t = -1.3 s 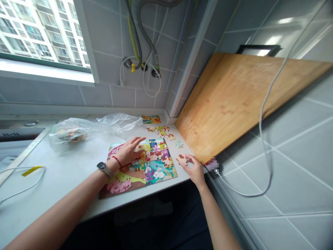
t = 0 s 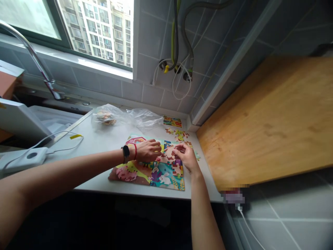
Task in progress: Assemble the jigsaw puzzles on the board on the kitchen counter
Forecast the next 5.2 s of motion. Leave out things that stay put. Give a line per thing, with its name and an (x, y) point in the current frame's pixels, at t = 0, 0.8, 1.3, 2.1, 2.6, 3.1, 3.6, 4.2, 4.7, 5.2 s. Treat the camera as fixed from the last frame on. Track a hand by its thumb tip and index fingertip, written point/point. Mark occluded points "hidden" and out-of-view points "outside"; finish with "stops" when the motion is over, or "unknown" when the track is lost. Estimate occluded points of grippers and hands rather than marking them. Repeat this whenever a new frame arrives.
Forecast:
pink and brown puzzle piece with yellow edge: (178, 149) (179, 163) (180, 167) (183, 165) stops
pink puzzle piece with brown cow spot: (176, 169) (169, 162) (170, 167) (171, 166) (170, 176) (167, 175) (165, 172) (163, 171) (165, 170) (167, 169)
left hand: (158, 155)/(158, 156) (163, 161)/(168, 158) (161, 172)/(168, 169) (163, 172)/(170, 168) (164, 177)/(166, 176) (164, 181)/(165, 173) (158, 184)/(171, 167) (162, 180)/(165, 170) (159, 172)/(168, 171) (167, 177)/(169, 167)
right hand: (173, 148)/(175, 146) (173, 166)/(171, 162) (177, 173)/(176, 164) (179, 173)/(176, 163) (183, 169)/(182, 160) (184, 162)/(183, 162) (182, 161)/(180, 158) stops

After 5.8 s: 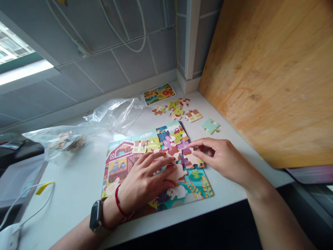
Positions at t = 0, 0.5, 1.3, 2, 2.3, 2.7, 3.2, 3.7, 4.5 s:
pink and brown puzzle piece with yellow edge: (193, 158) (195, 159) (194, 161) (194, 162) (193, 163) (192, 164) (188, 165) stops
pink puzzle piece with brown cow spot: (177, 173) (179, 171) (180, 169) (184, 167) (183, 167) (182, 169) (173, 169) stops
left hand: (175, 183)/(178, 169) (177, 180)/(176, 167) (175, 180)/(178, 163) (175, 181)/(178, 169) (173, 180)/(179, 169) (170, 181)/(177, 169) (135, 156)/(141, 149) (102, 161)/(111, 147) (102, 158)/(110, 148)
right hand: (193, 151)/(187, 147) (194, 149)/(188, 145) (192, 150)/(187, 149) (189, 160)/(183, 154) (188, 167)/(180, 159) (187, 175)/(181, 160) (187, 177)/(181, 161) (187, 178)/(183, 161) (187, 164)/(186, 151)

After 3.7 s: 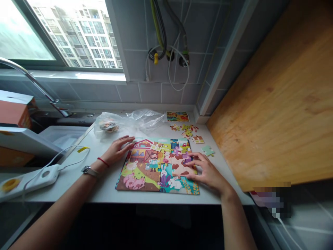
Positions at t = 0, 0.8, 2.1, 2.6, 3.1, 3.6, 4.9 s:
puzzle piece with white fence pattern: (157, 147) (157, 147) (164, 164) (164, 164) (165, 165) (167, 167) (191, 183)
left hand: (133, 145)/(135, 140) (132, 144)/(135, 140) (141, 152)/(145, 152) (155, 172)/(160, 169) (156, 178)/(160, 174) (155, 174)/(162, 170) (154, 174)/(159, 174)
right hand: (185, 176)/(185, 166) (189, 165)/(189, 159) (170, 168)/(163, 162) (172, 167)/(170, 159) (169, 173)/(165, 164) (169, 175)/(168, 157) (195, 190)/(194, 176)

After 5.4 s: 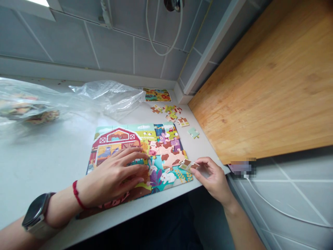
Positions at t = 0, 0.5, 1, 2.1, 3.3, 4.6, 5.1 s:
puzzle piece with white fence pattern: (188, 165) (191, 153) (185, 152) (185, 152) (183, 164) (183, 174) (183, 173)
left hand: (141, 175)/(148, 173) (141, 174)/(148, 172) (142, 174)/(149, 170) (140, 174)/(147, 174) (159, 165)/(168, 160) (164, 177)/(171, 172) (163, 177)/(171, 172)
right hand: (192, 169)/(194, 164) (194, 154)/(195, 146) (189, 149)/(190, 145) (191, 148)/(188, 144) (188, 166)/(185, 154) (186, 183)/(184, 169) (188, 182)/(187, 167)

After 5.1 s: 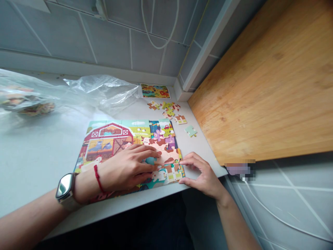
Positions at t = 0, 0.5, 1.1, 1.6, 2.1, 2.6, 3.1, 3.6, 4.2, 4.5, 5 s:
pink and brown puzzle piece with yellow edge: (174, 156) (174, 156) (174, 156) (176, 155) (176, 156) (173, 157) (177, 154) (180, 155) (184, 165) (185, 168) (187, 164)
pink puzzle piece with brown cow spot: (164, 158) (164, 158) (164, 158) (164, 158) (162, 158) (159, 160) (157, 159) (157, 161) hidden hidden hidden
left hand: (153, 174)/(162, 170) (152, 176)/(159, 171) (146, 153)/(153, 152) (140, 148)/(152, 149) (149, 157)/(158, 151) (153, 168)/(153, 158) (153, 169)/(154, 156) (151, 168)/(152, 156) (158, 218)/(175, 186) (159, 209)/(174, 184) (159, 203)/(173, 185)
right hand: (179, 182)/(179, 166) (186, 160)/(186, 149) (180, 162)/(177, 149) (183, 162)/(180, 151) (182, 162)/(179, 154) (178, 164)/(176, 157) (183, 162)/(182, 155) (187, 162)/(186, 156) (191, 172)/(188, 167) (193, 176)/(189, 169) (194, 171)/(191, 164)

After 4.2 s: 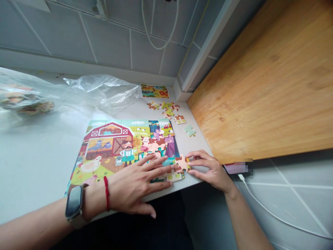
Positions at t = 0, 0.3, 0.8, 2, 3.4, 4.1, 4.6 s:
pink and brown puzzle piece with yellow edge: (183, 164) (184, 166) (187, 163) (184, 158) (183, 150) stops
pink puzzle piece with brown cow spot: hidden hidden hidden (158, 169) (150, 163) (149, 165) (148, 166)
puzzle piece with white fence pattern: (175, 175) (175, 175) (175, 175) (175, 175) (168, 173) (165, 174) (165, 174)
left hand: (158, 215)/(174, 185) (158, 207)/(173, 183) (158, 201)/(172, 184) (155, 172)/(162, 171) (153, 171)/(156, 165) (153, 175)/(156, 161) (150, 170)/(155, 166)
right hand: (190, 171)/(187, 166) (191, 174)/(188, 168) (193, 170)/(190, 162) (191, 165)/(188, 158) (174, 181)/(171, 171) (171, 182)/(168, 176) (172, 181)/(168, 177)

